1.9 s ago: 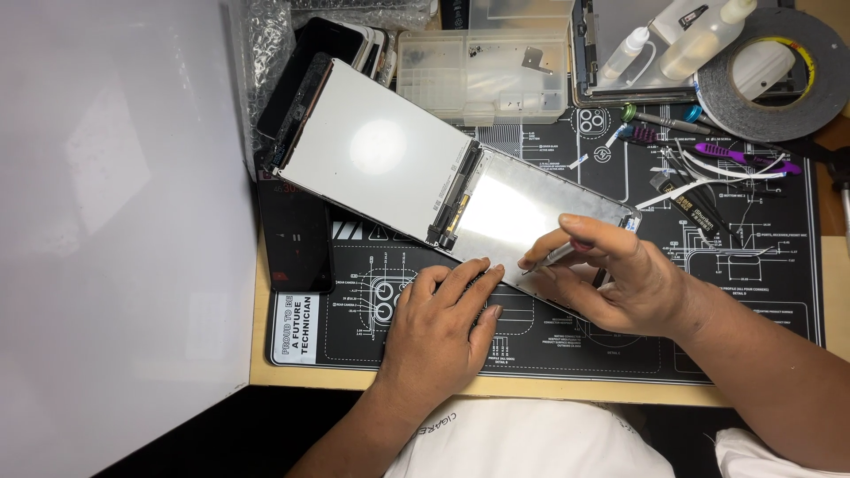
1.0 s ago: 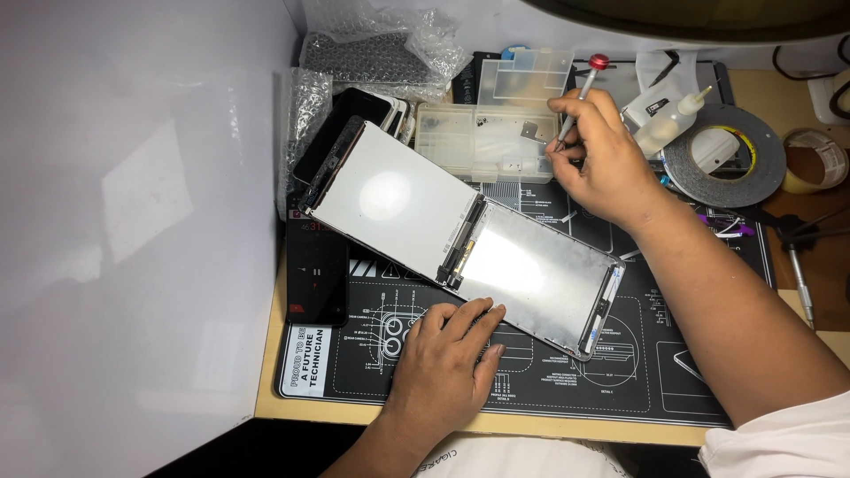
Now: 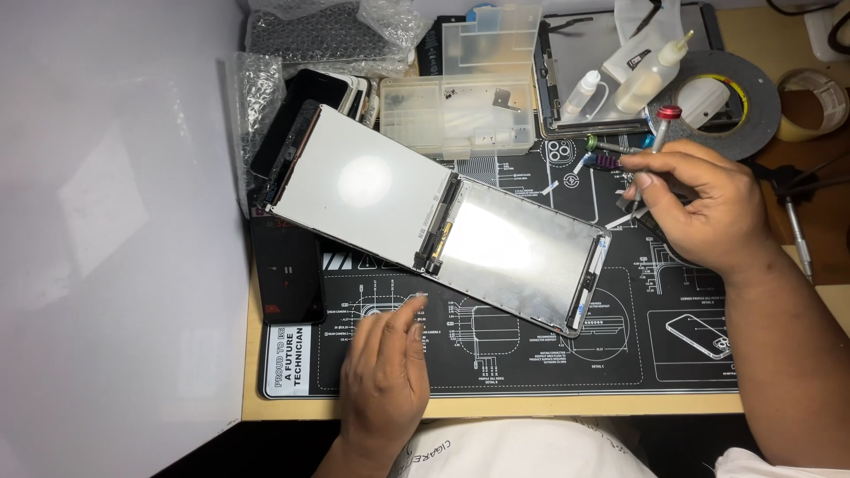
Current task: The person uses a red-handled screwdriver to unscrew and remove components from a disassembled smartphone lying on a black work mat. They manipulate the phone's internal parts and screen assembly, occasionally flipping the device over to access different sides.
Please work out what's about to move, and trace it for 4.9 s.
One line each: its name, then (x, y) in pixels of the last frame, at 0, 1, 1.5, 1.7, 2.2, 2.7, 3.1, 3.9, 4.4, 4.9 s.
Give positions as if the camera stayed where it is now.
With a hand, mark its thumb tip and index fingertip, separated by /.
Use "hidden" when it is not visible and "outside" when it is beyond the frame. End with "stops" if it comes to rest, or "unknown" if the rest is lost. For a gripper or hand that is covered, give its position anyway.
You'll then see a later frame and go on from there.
red-capped screwdriver: (652, 159) (554, 235) (575, 291) (577, 312) (548, 317) (542, 316) (545, 319) (585, 210) (586, 187) (602, 181)
white-backed LCD panel: (363, 185) (363, 185) (363, 185) (363, 185) (361, 188) (363, 178) (371, 172) (378, 167) (352, 175) (355, 183)
left hand: (415, 328)/(420, 299) (474, 396)/(491, 395) (366, 290)/(329, 247) (395, 296)/(358, 255) (370, 250)/(363, 230) (376, 247)/(372, 228) (379, 254)/(380, 234) (388, 251)/(388, 266) (367, 244)/(341, 213) (382, 250)/(340, 221)
right hand: (642, 172)/(626, 163) (574, 249)/(541, 213) (568, 282)/(543, 260) (556, 296)/(537, 279) (545, 306)/(514, 283) (538, 304)/(513, 282) (543, 306)/(529, 294) (580, 223)/(582, 193) (597, 198)/(595, 188) (680, 161)/(677, 151)

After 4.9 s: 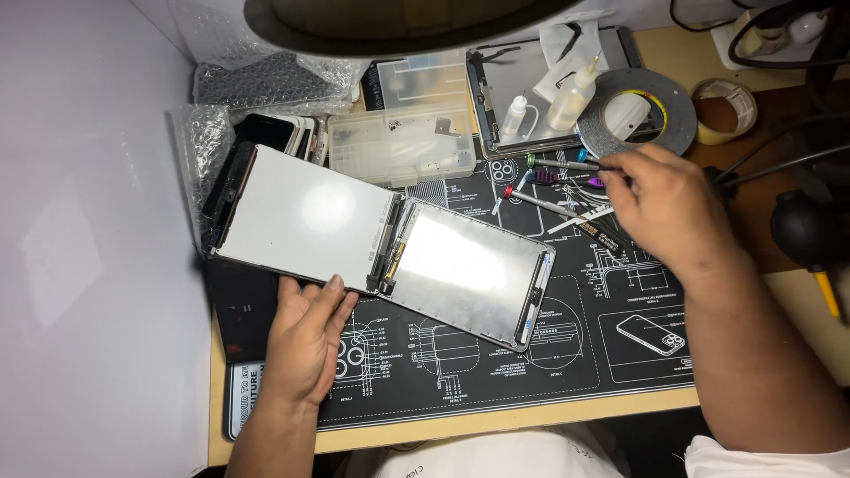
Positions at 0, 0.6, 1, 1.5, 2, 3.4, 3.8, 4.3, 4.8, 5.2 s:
black tweezers: (608, 169) (611, 146) (613, 130) (617, 356) (595, 332) (585, 336) (584, 335) (596, 321) (646, 302) (599, 243)
left hand: (335, 280)/(298, 254) (444, 370)/(432, 316) (485, 376)/(493, 333) (500, 365)/(515, 331) (507, 368)/(524, 326) stops
right hand: (609, 174)/(606, 164) (586, 211)/(600, 210) (617, 155)/(629, 129) (595, 362)/(591, 339) (581, 332)/(577, 300) (571, 334)/(557, 310) (571, 333)/(559, 307) (586, 323)/(573, 299) (629, 298)/(621, 268) (580, 263)/(576, 230)

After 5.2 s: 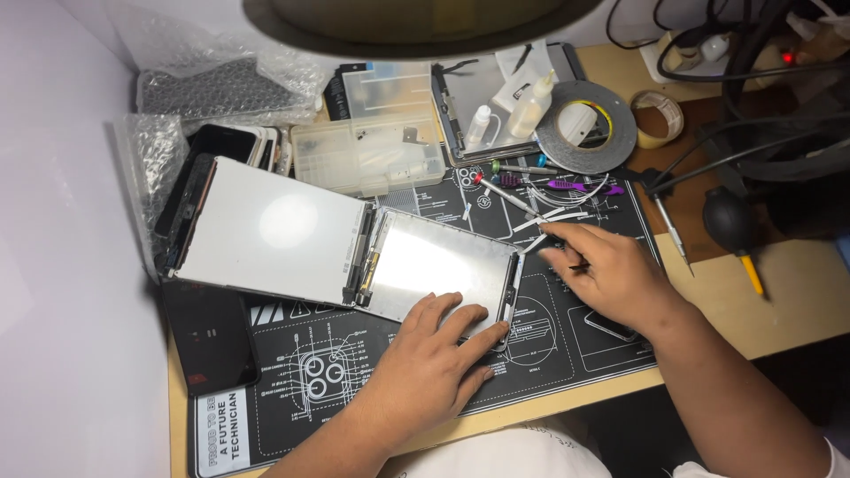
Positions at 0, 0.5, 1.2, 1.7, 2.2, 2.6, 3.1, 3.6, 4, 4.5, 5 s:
black tweezers: (564, 239) (580, 206) (634, 288) (572, 326) (564, 330) (558, 335) (557, 297) (629, 267) (648, 301) (581, 320) (577, 317)
small white adhesive backing strip: hidden hidden hidden hidden hidden hidden (525, 262) (595, 241) stops
left hand: (491, 370)/(503, 326) (489, 368)/(501, 323) (490, 365)/(502, 321) (490, 364)/(501, 320) (491, 365)/(501, 321) (491, 366)/(501, 320) (491, 366)/(501, 320) (486, 363)/(495, 301) (483, 350)/(483, 317) (489, 361)/(502, 330) (480, 359)/(502, 331)
right hand: (549, 260)/(543, 228) (573, 196)/(580, 198) (662, 273)/(614, 266) (556, 320)/(552, 311) (550, 321)/(544, 312) (547, 325)/(540, 316) (557, 304)/(549, 290) (620, 251)/(622, 256) (636, 313)/(657, 311) (556, 323)/(551, 311) (553, 320)/(548, 309)

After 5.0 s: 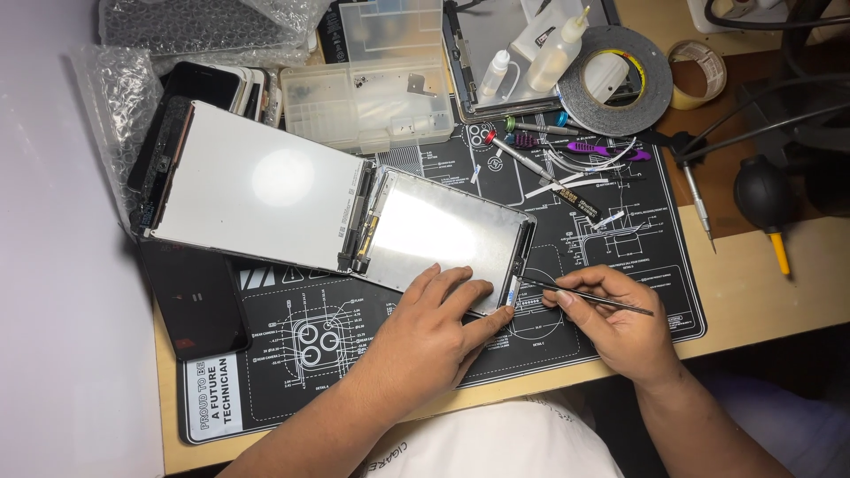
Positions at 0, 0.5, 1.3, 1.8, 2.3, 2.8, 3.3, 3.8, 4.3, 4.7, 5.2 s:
white-backed LCD panel: (259, 187) (259, 187) (259, 187) (259, 187) (259, 187) (259, 187) (259, 187) (263, 193) (261, 190) (315, 181) (464, 266)
black tweezers: (590, 296) (588, 301) (587, 301) (587, 308) (593, 361) (679, 268) (664, 274) (664, 284) (656, 287) (655, 288) (610, 239)
blue-white adhesive backing strip: (513, 291) (513, 291) (513, 291) (512, 294) (506, 364) (614, 220) stops
left hand: (483, 337)/(509, 309) (480, 338)/(509, 309) (478, 337)/(510, 310) (480, 336)/(510, 309) (470, 320)/(492, 296) (397, 270)/(391, 273) (257, 239)/(142, 206) (248, 243)/(131, 225) (242, 248)/(140, 236) (275, 251)/(238, 242) (478, 344)/(483, 337)
right hand: (564, 298)/(559, 286) (561, 299)/(558, 290) (560, 299)/(554, 290) (561, 306)/(554, 297) (571, 366)/(561, 362) (655, 244)/(662, 234) (636, 255)/(640, 244) (633, 263)/(637, 251) (624, 270)/(631, 256) (623, 273)/(628, 258) (648, 265)/(616, 286)

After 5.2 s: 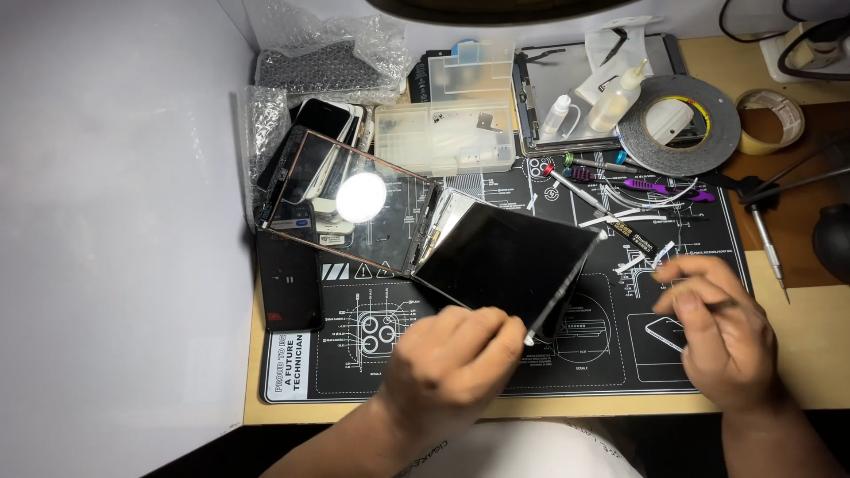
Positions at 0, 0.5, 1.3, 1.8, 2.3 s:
clear touchscreen glass: (351, 203) (351, 203) (341, 199) (344, 190) (343, 184)
black tweezers: (658, 271) (616, 222) (601, 213) hidden hidden
left hand: (511, 330)/(516, 328) (519, 332)/(518, 353) (364, 267)/(354, 244) (377, 265)/(349, 246) (373, 262)/(349, 239)
right hand: (691, 294)/(660, 316) (574, 246)/(564, 241) (569, 234)/(559, 228) (539, 329)/(552, 223) (530, 346)/(552, 228)

